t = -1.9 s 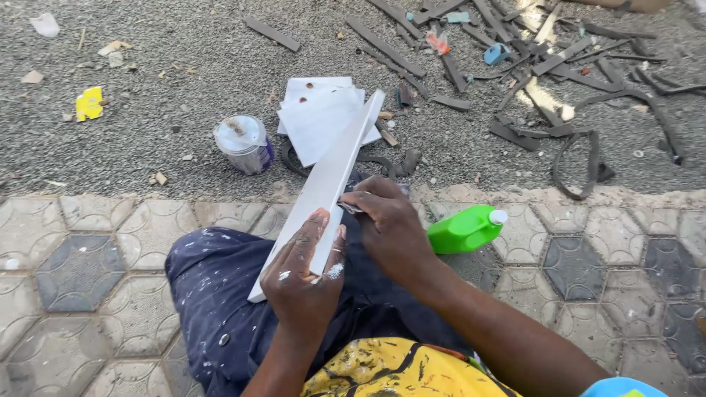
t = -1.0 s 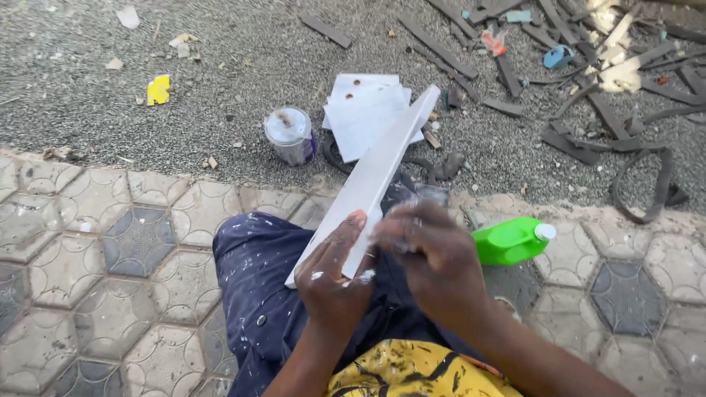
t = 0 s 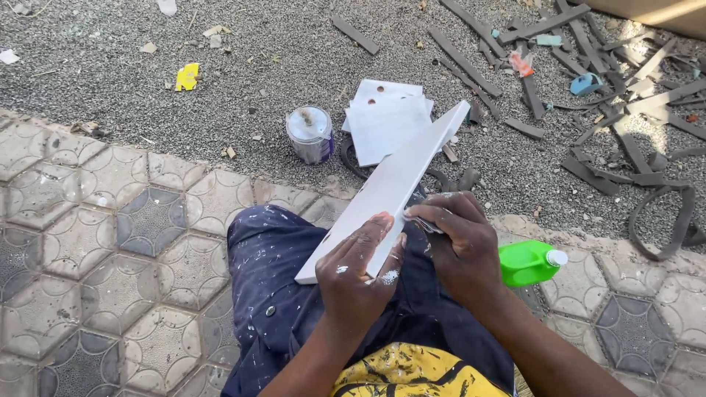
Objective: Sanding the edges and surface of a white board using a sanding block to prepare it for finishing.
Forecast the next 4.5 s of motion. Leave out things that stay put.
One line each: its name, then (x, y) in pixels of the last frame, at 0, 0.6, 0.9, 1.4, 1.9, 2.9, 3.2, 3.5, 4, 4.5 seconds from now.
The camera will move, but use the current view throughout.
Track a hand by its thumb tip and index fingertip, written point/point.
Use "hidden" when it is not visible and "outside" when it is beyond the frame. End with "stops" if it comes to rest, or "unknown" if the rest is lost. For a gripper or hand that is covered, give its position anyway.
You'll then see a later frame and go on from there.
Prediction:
white board with notched edge: (383, 195) (379, 194) (375, 195) (379, 182) (377, 185) (363, 184) (361, 181) (364, 181) (359, 178) (358, 176)
dark gray sanding block: (425, 225) (408, 230) (423, 220) (435, 200) (441, 174) (420, 168) (413, 158) (416, 161) (409, 152) (414, 158)
left hand: (397, 237)/(389, 221) (396, 237)/(389, 217) (397, 234)/(387, 219) (377, 218)/(362, 199) (374, 224)/(356, 203) (389, 207)/(378, 190) (387, 201)/(375, 184) (385, 198)/(372, 180) (384, 193)/(371, 178) (387, 193)/(375, 174)
right hand: (426, 221)/(409, 211) (417, 229)/(406, 213) (419, 211)/(412, 207) (431, 194)/(426, 186) (437, 134)/(441, 142) (424, 128)/(431, 139) (418, 118)/(425, 130) (417, 122)/(426, 131) (406, 115)/(416, 125) (419, 121)/(426, 128)

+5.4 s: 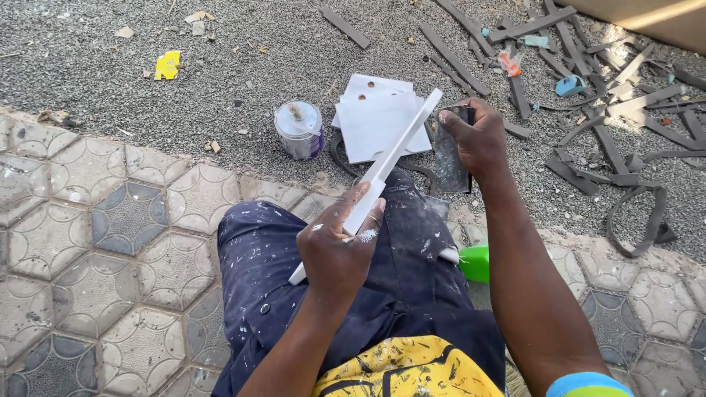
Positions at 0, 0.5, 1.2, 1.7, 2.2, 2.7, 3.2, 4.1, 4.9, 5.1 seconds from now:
white board with notched edge: (374, 180) (361, 161) (377, 187) (371, 212) (370, 212) (350, 195) (333, 212) (326, 207) stops
dark gray sanding block: (452, 154) (443, 165) (435, 240) (492, 243) (454, 188) (426, 198) (431, 217) (407, 206) (402, 207) (388, 236)
left hand: (380, 202)/(363, 181) (346, 178)/(327, 153) (446, 91)/(438, 51) (451, 187)/(444, 160) (450, 188)/(445, 163) (417, 177)/(413, 157) (402, 197)/(410, 182) (376, 205)/(370, 180) (379, 193)/(368, 174) (380, 192)/(369, 174)
right hand: (441, 114)/(445, 118) (409, 140)/(423, 135) (435, 198)/(444, 203) (482, 208)/(486, 214) (464, 190)/(457, 185) (429, 196)/(420, 190) (440, 221)/(426, 212) (410, 205)/(413, 209) (409, 212)/(405, 214) (391, 246)/(389, 247)

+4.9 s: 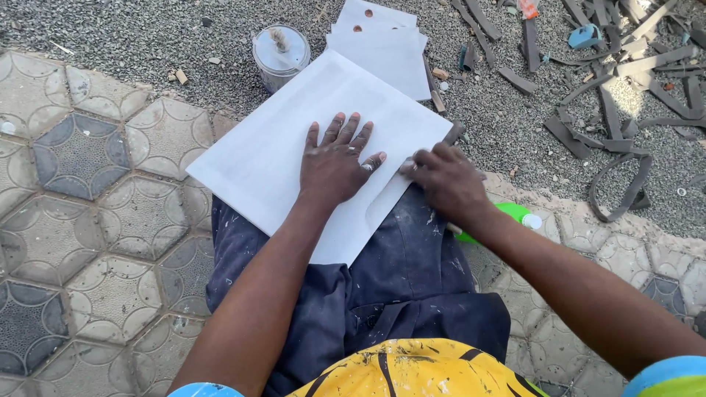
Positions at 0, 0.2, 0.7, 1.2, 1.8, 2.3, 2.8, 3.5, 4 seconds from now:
white board with notched edge: (322, 161) (323, 160) (326, 158) (327, 155) (326, 158) (333, 144) stops
dark gray sanding block: (408, 169) (390, 202) (426, 160) (416, 156) (401, 179) (456, 193) (418, 200) (413, 155) (416, 192)
left hand: (385, 152)/(371, 127) (386, 151)/(372, 127) (403, 161)/(373, 123) (399, 156)/(374, 120) (394, 152)/(371, 122) (401, 129)/(374, 106) (402, 117)/(372, 98) (396, 122)/(363, 106) (395, 120)/(364, 103)
right hand: (416, 176)/(410, 176) (394, 214)/(390, 213) (431, 164)/(427, 162) (418, 159)/(421, 161) (400, 185)/(407, 192) (436, 162)/(437, 164) (398, 163)/(409, 172) (409, 120)/(425, 120) (402, 154)/(410, 163)

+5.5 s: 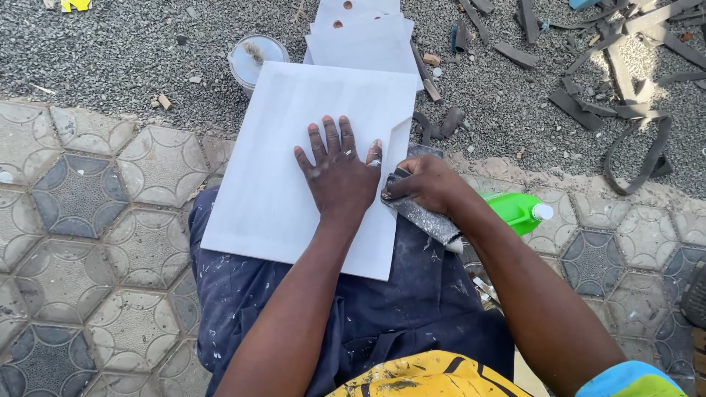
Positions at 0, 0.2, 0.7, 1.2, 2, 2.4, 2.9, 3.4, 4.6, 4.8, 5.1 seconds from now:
dark gray sanding block: (424, 215) (424, 178) (431, 158) (424, 197) (423, 225) (418, 202) (429, 208) (414, 235) (425, 211) (422, 163) (421, 200)
right hand: (379, 193)/(387, 191) (394, 161)/(401, 157) (403, 128)/(415, 126) (389, 164)/(400, 168) (385, 198)/(394, 197) (385, 171)/(400, 165) (393, 179)/(408, 182) (380, 195)/(395, 191) (388, 191)/(395, 192) (398, 138)/(405, 140) (385, 184)/(390, 180)

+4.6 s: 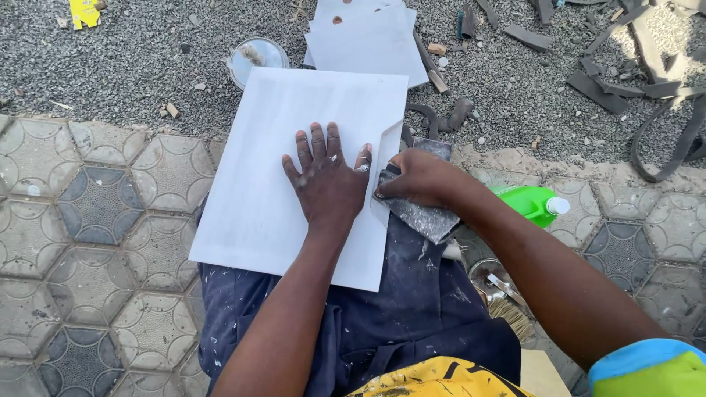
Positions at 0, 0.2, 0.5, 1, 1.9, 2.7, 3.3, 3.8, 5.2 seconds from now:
dark gray sanding block: (420, 213) (416, 162) (415, 202) (410, 202) (409, 181) (384, 174) (380, 174) (404, 156) (400, 138)
left hand: (366, 144)/(333, 130) (365, 145)/(332, 132) (365, 145)/(331, 130) (365, 143)/(330, 129) (361, 166)/(356, 139) (340, 167)/(351, 137) (335, 168)/(347, 140) (383, 165)/(372, 168) (362, 157)/(352, 135)
right hand: (381, 193)/(389, 194) (391, 138)/(399, 140) (377, 186)/(384, 182) (379, 179)/(380, 174) (396, 153)/(411, 162) (377, 134)/(389, 133) (381, 141)/(389, 145) (421, 131)/(425, 130) (386, 130)/(400, 123)

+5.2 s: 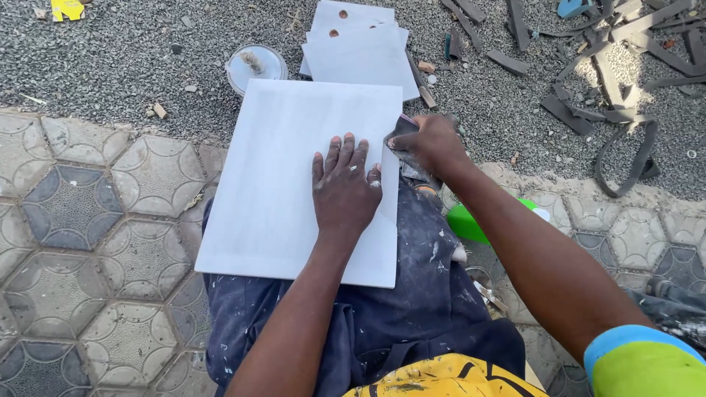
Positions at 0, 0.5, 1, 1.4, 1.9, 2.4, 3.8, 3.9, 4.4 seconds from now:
dark gray sanding block: (408, 149) (407, 152) (418, 142) (399, 137) (409, 131) (403, 217) (389, 154) (397, 157) (394, 125)
left hand: (376, 165)/(364, 144) (369, 164)/(365, 143) (390, 172)/(370, 144) (391, 185)/(370, 142) (391, 190)/(371, 141) (357, 164)/(363, 144) (344, 176)/(358, 152) (352, 175)/(359, 152) (382, 174)/(364, 139)
right hand: (396, 140)/(407, 135) (397, 150)/(407, 147) (412, 131)/(422, 125) (407, 143)/(401, 140) (417, 133)/(418, 131) (392, 179)/(395, 185) (391, 129)/(396, 130) (385, 128)/(393, 126) (396, 135)/(403, 129)

